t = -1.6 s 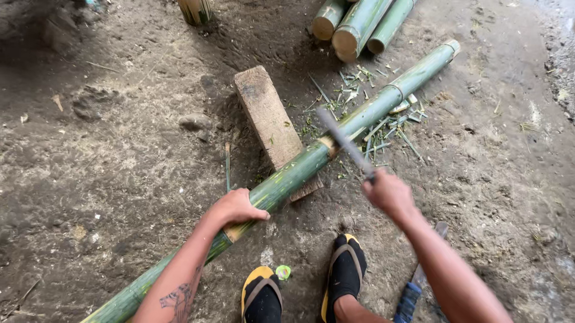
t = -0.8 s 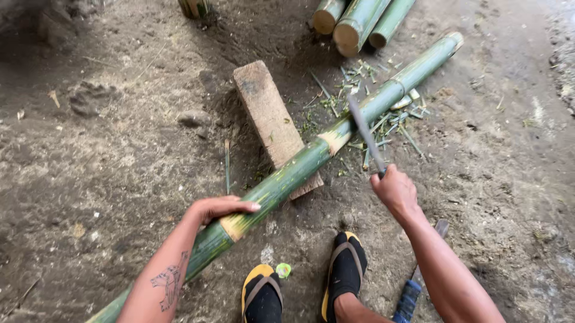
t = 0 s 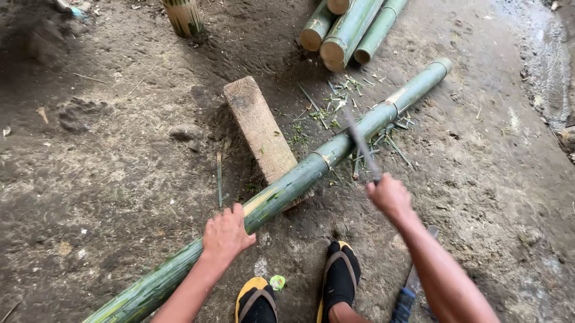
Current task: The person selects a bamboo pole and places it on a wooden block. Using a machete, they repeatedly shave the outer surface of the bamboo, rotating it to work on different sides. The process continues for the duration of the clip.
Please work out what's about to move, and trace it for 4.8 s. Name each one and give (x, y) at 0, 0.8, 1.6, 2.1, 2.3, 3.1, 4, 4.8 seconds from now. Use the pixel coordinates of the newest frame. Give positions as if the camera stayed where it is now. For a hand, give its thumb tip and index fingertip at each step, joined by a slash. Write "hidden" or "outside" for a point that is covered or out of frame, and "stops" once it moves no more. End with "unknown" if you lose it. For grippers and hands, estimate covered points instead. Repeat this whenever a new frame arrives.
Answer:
long green bamboo pole: (284, 191) (285, 184) (277, 188) (276, 186) (273, 188) (280, 184) (288, 193) (292, 183)
machete with shiny steel blade: (362, 145) (288, 204) (339, 156) (323, 160) (317, 165) (344, 149) (357, 149) (289, 204)
right hand: (367, 185)/(378, 185) (331, 221)/(338, 214) (362, 192)/(368, 195) (346, 199)/(355, 199) (339, 199)/(347, 197) (356, 187)/(367, 190) (367, 177)/(377, 194) (323, 220)/(339, 218)

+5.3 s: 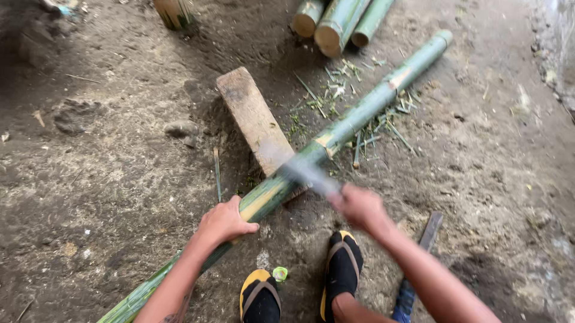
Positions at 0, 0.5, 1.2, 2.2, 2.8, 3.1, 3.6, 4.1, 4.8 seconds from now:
long green bamboo pole: (274, 190) (285, 180) (274, 183) (284, 183) (285, 181) (280, 185) (281, 182) (281, 179) (275, 180)
machete with shiny steel blade: (305, 172) (344, 133) (299, 174) (357, 132) (341, 138) (323, 149) (339, 134) (346, 132) (311, 164)
right hand: (331, 196)/(346, 203) (355, 162)/(368, 175) (326, 198)/(341, 202) (367, 163)/(374, 190) (354, 165)/(365, 182) (338, 178)/(353, 193) (355, 162)/(366, 177) (356, 157)/(366, 174) (337, 191)/(351, 200)

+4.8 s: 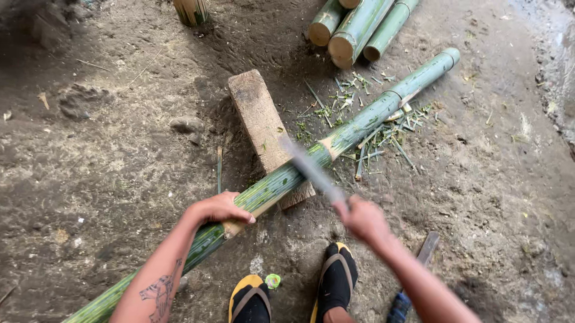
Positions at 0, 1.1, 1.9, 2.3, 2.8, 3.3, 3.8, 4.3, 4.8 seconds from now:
long green bamboo pole: (277, 185) (283, 192) (284, 186) (284, 184) (285, 182) (284, 180) (235, 204) (223, 203) (207, 216)
machete with shiny steel blade: (314, 172) (334, 162) (354, 143) (332, 152) (354, 142) (368, 135) (332, 161) (317, 166) (304, 174)
left hand: (257, 223)/(246, 203) (259, 231)/(242, 208) (256, 228)/(241, 206) (255, 227)/(241, 207) (260, 222)/(248, 204) (260, 222)/(247, 202) (276, 202)/(262, 170) (207, 240)/(197, 218) (252, 200)/(241, 175)
right hand: (337, 202)/(350, 212) (354, 197)/(365, 209) (361, 172)/(366, 190) (349, 178)/(357, 188) (360, 170)/(366, 188) (372, 161)/(380, 185) (344, 194)/(357, 207) (332, 197)/(350, 207) (322, 204)/(343, 213)

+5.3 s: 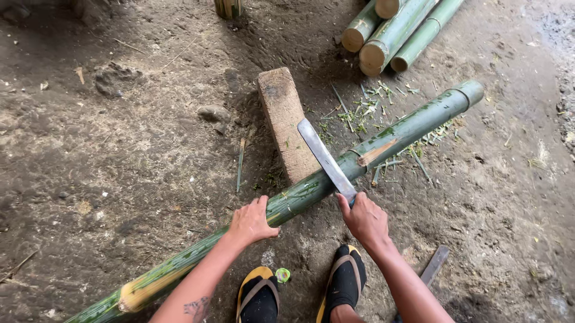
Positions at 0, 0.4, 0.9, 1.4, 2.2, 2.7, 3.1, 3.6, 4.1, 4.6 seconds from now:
long green bamboo pole: (283, 206) (274, 210) (304, 186) (305, 185) (300, 190) (293, 187) (288, 189) (289, 189) (292, 186) (290, 181)
machete with shiny steel blade: (329, 163) (328, 169) (289, 197) (283, 206) (325, 170) (363, 148) (323, 162) (318, 164) (320, 165) (332, 160)
left hand: (275, 231)/(264, 204) (264, 236)/(253, 213) (262, 237)/(247, 210) (265, 234)/(249, 209) (263, 234)/(248, 206) (251, 236)/(235, 208) (256, 232)/(239, 205) (262, 230)/(244, 202) (262, 229)/(246, 205) (246, 232)/(232, 206)
right hand: (340, 194)/(358, 204) (342, 203)/(361, 212) (314, 220)/(334, 225) (317, 225)/(337, 228) (345, 200)/(359, 212) (369, 181)/(384, 200) (331, 193)/(348, 207) (333, 194)/(349, 204) (339, 195)/(353, 207) (356, 183)/(374, 193)

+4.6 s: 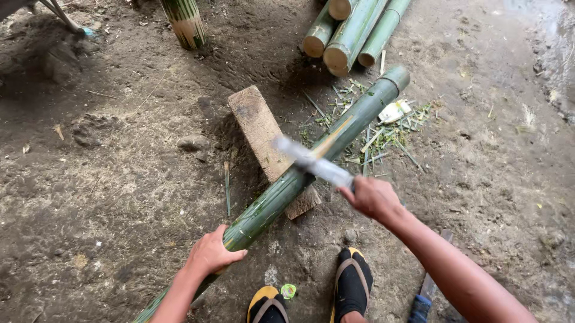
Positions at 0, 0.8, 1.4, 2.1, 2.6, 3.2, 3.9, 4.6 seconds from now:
long green bamboo pole: (280, 194) (279, 199) (276, 203) (283, 208) (284, 204) (286, 195) (284, 213) (284, 209)
machete with shiny steel blade: (317, 165) (335, 147) (359, 134) (308, 186) (321, 183) (294, 217) (319, 188) (317, 186)
left hand: (244, 253)/(228, 229) (247, 254)/(227, 228) (249, 253)/(228, 230) (255, 262)/(234, 242) (255, 258)/(234, 240) (250, 257)/(232, 239) (259, 265)/(239, 243) (258, 260)/(239, 238)
right hand: (344, 184)/(365, 190) (344, 180)/(359, 196) (365, 165)/(379, 188) (324, 219)/(346, 223) (341, 216)/(359, 226) (323, 239)/(345, 235) (342, 218)/(360, 224) (338, 219)/(356, 228)

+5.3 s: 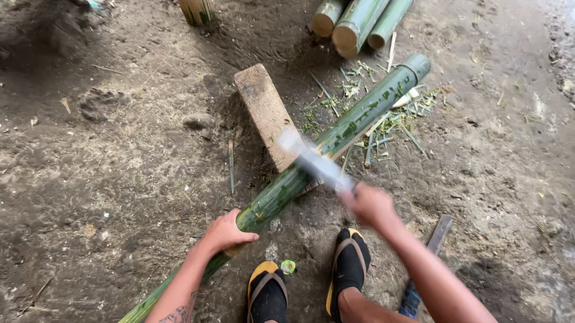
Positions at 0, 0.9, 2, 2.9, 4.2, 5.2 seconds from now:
long green bamboo pole: (283, 190) (295, 175) (283, 180) (279, 176) stops
machete with shiny steel blade: (319, 163) (295, 193) (286, 207) (293, 196) (337, 140) (341, 135)
left hand: (256, 239)/(242, 219) (256, 243)/(239, 219) (255, 235)/(241, 211) (253, 232)/(248, 208) (254, 235)/(237, 210) (251, 229)/(239, 207)
right hand: (336, 195)/(356, 200) (319, 223)/(338, 224) (322, 217)/(343, 214) (327, 209)/(346, 204) (356, 172)/(367, 180) (349, 169)/(363, 178)

